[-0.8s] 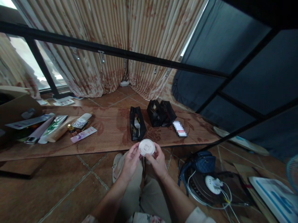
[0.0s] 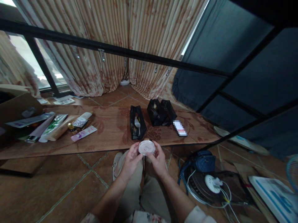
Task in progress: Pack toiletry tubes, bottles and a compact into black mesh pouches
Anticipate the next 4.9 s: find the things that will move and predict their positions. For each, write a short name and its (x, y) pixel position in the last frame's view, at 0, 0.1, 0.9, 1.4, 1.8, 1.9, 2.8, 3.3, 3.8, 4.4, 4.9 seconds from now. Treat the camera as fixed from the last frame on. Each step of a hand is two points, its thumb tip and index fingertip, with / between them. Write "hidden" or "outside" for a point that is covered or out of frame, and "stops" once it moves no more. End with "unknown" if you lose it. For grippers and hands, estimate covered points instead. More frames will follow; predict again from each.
round white compact: (147, 147) (147, 148) (145, 146) (130, 132) (136, 116) (136, 118) hidden hidden hidden hidden hidden
left hand: (143, 154)/(140, 143) (143, 154)/(140, 144) (142, 151)/(141, 144) (128, 135)/(124, 131) (135, 114)/(133, 111) (137, 114)/(134, 113) unknown
right hand: (148, 153)/(152, 142) (148, 153)/(151, 143) (149, 152)/(152, 142) (151, 149)/(151, 141) (149, 149)/(148, 144) (149, 150)/(148, 144) (146, 144)/(150, 136) (140, 133)/(141, 129) (145, 134)/(144, 133) (146, 130)/(145, 125) (146, 139)/(144, 140)

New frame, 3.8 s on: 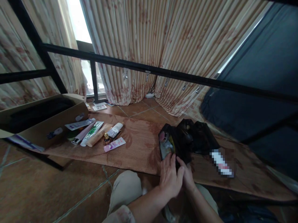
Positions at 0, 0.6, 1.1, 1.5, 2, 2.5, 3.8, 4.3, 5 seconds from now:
black mesh pouch: (173, 145) (168, 145) (167, 144) (167, 143) (168, 143) (168, 143) (167, 139) (167, 140) (170, 138)
left hand: (182, 168)/(175, 155) (159, 136)/(158, 137) unknown
right hand: (178, 161)/(176, 158) (180, 156)/(178, 149) (178, 166)/(175, 168) (172, 167)/(171, 169) (168, 163)/(168, 167) (169, 163)/(168, 169) (172, 158)/(171, 161) (172, 157)/(172, 158) (175, 153)/(176, 143)

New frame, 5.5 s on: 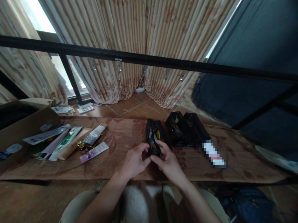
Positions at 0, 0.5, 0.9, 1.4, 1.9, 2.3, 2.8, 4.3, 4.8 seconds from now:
left hand: (149, 157)/(150, 151) (150, 156)/(150, 153) (149, 155)/(150, 154) (150, 153)/(151, 156) (145, 150)/(149, 139) (146, 150)/(152, 149) (149, 145)/(148, 151) (149, 144)/(147, 149) (148, 143)/(145, 149)
right hand: (152, 157)/(154, 142) (152, 155)/(155, 144) (154, 153)/(153, 145) (155, 152)/(154, 143) (152, 154)/(154, 143) (151, 154)/(151, 144) (150, 154)/(151, 143) stops

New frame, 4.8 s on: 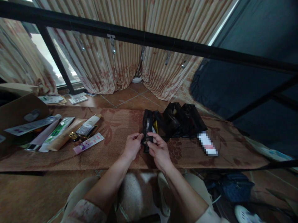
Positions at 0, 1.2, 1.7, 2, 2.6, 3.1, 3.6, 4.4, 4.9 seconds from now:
left hand: (145, 134)/(142, 140) (145, 134)/(145, 141) (144, 130)/(143, 137) (148, 146)/(147, 138) (143, 142)/(147, 139) (145, 141)/(147, 141) (148, 145)/(144, 138) (147, 146)/(145, 140) (141, 143)/(141, 138)
right hand: (147, 142)/(148, 135) (148, 141)/(149, 135) (150, 139)/(151, 133) (151, 137)/(152, 132) (151, 142)/(153, 131) (175, 133)/(175, 132) (171, 132)/(168, 132) (169, 133)/(164, 133) (167, 135)/(163, 135)

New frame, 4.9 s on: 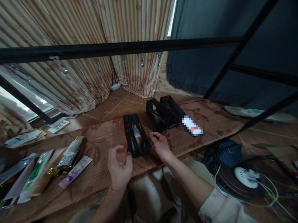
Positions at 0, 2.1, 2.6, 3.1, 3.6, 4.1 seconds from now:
right hand: (150, 135)/(148, 136) (144, 156)/(145, 160) (144, 157)/(145, 161) (145, 159)/(146, 163) (147, 157)/(146, 162) (144, 148)/(143, 152)

